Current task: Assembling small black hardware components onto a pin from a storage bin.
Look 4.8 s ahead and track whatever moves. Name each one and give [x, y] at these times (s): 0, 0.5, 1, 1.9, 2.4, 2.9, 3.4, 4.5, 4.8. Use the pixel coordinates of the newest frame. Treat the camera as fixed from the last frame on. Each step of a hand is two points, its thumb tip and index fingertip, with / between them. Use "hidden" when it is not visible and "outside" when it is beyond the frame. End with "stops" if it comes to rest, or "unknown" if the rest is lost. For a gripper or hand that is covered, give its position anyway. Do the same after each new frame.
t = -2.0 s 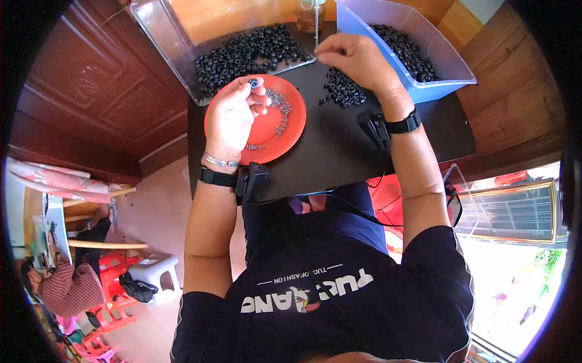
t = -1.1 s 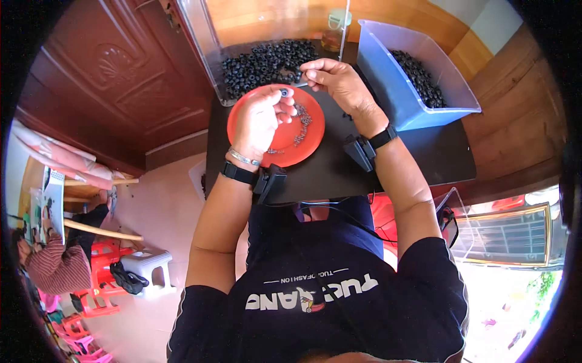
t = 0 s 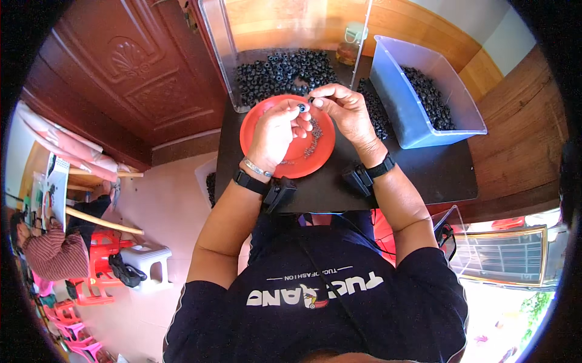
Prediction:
right hand: [317, 102]/[313, 96] [317, 104]/[311, 99] [314, 110]/[309, 104] [307, 123]/[302, 106] [304, 121]/[305, 100] [306, 119]/[302, 101] [305, 116]/[305, 96] [304, 119]/[310, 107] [339, 87]/[348, 74]

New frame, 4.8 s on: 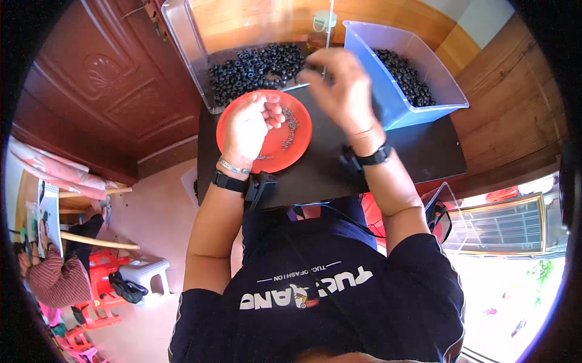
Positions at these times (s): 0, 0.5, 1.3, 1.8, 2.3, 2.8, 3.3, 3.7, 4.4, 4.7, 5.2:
right hand: [311, 74]/[319, 61] [335, 70]/[334, 63] [342, 95]/[342, 96] [347, 73]/[342, 71] [349, 103]/[346, 100] [342, 111]/[342, 106] [345, 98]/[343, 94] [361, 72]/[359, 65] [297, 225]/[298, 224] [288, 205]/[285, 211] [300, 216]/[300, 213]

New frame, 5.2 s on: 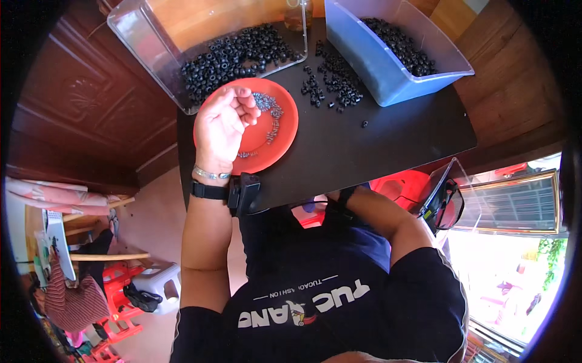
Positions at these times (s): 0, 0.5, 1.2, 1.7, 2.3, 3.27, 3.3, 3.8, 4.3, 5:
left hand: [224, 90]/[243, 94] [235, 90]/[251, 93] [251, 98]/[265, 102] [235, 95]/[251, 96] [234, 94]/[251, 96] [234, 96]/[244, 97] [234, 97]/[244, 98] [238, 98]/[251, 98] stops
right hand: [301, 209]/[301, 206] [340, 115]/[335, 103] [324, 47]/[323, 48] [283, 62]/[275, 52] [254, 100]/[244, 91] [254, 99]/[249, 90] [254, 98]/[250, 90] [258, 98]/[256, 93] [260, 102]/[259, 96] [257, 105]/[255, 94]

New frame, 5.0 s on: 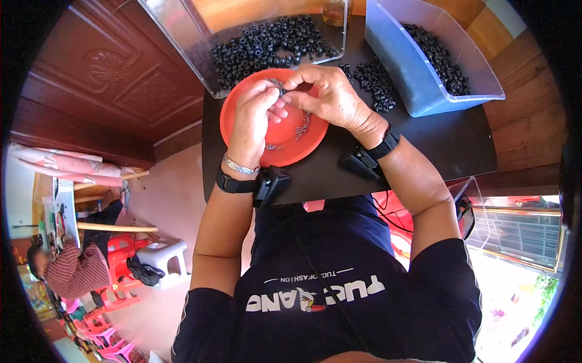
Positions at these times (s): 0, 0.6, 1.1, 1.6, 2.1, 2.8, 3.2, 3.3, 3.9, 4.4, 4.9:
black ring-shaped housing: [281, 91] [259, 81] [256, 79] [263, 79] [276, 84] [282, 86] [285, 88] [284, 89] [284, 89] [256, 73] [260, 77]
small black insert: hidden [288, 108] [280, 148] [280, 148] [280, 148] [280, 148] [280, 148] [280, 148] [280, 148] [280, 148] hidden
left hand: [274, 88]/[284, 90] [250, 80]/[264, 84] [244, 79]/[260, 82] [251, 81]/[268, 84] [264, 85]/[280, 89] [269, 88]/[284, 91] [273, 88]/[287, 92] [273, 89]/[287, 92] [271, 89]/[285, 89] [245, 78]/[264, 75] [248, 80]/[265, 77]
right hand: [292, 98]/[291, 87] [298, 107]/[299, 98] [304, 123]/[299, 118] [307, 130]/[306, 125] [298, 83]/[292, 82] [297, 82]/[290, 78] [295, 87]/[287, 81] [294, 89]/[287, 82] [293, 97]/[281, 84] [291, 100]/[286, 93] [290, 134]/[282, 131]

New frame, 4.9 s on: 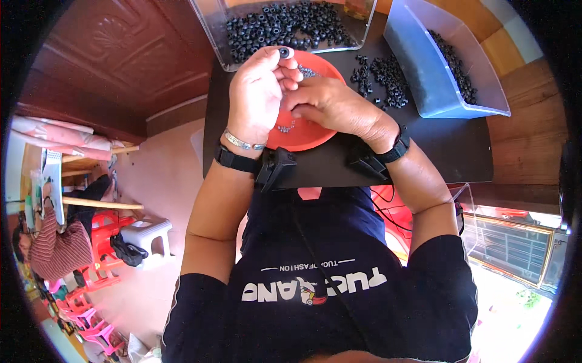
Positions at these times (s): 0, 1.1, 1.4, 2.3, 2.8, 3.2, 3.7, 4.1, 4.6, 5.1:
black ring-shaped housing: [284, 53] [313, 68] stops
left hand: [271, 54]/[289, 54] [308, 67]/[313, 70] [311, 70]/[316, 75] [303, 65]/[312, 73] [300, 62]/[321, 64] [298, 63]/[317, 62] [300, 64]/[319, 60] [301, 66]/[318, 63] [302, 66]/[316, 66] [306, 67]/[320, 67]
right hand: [303, 116]/[295, 112] [331, 60]/[324, 53] [330, 67]/[321, 60] [323, 79]/[315, 62] [316, 83]/[315, 58] [314, 81]/[313, 57] [317, 79]/[319, 54] [316, 85]/[317, 56] [313, 78]/[314, 59] [321, 75]/[315, 60]

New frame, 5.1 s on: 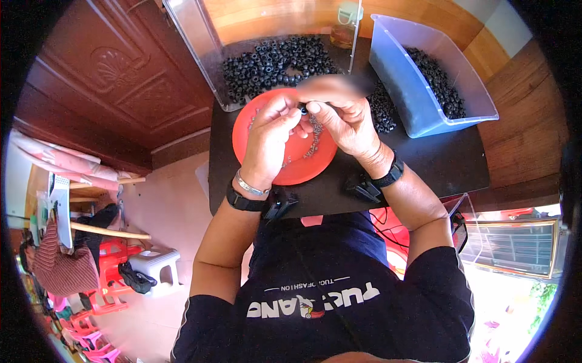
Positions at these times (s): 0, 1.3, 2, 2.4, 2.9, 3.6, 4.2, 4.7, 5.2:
black ring-shaped housing: hidden hidden hidden hidden hidden hidden hidden [336, 81] [297, 107]
left hand: [294, 108]/[307, 105] [293, 108]/[305, 108] [296, 108]/[298, 107] [303, 116]/[296, 113] [286, 105]/[289, 102] [280, 97]/[289, 101] [282, 98]/[291, 104] [283, 99]/[293, 104] [289, 106]/[301, 104]
right hand: [308, 114]/[301, 101] [301, 119]/[304, 100] [302, 117]/[301, 91] [303, 120]/[303, 101] [302, 117]/[306, 99] [442, 50]/[450, 40] [367, 77]/[367, 77] [342, 87]/[337, 76] [302, 115]/[295, 99]

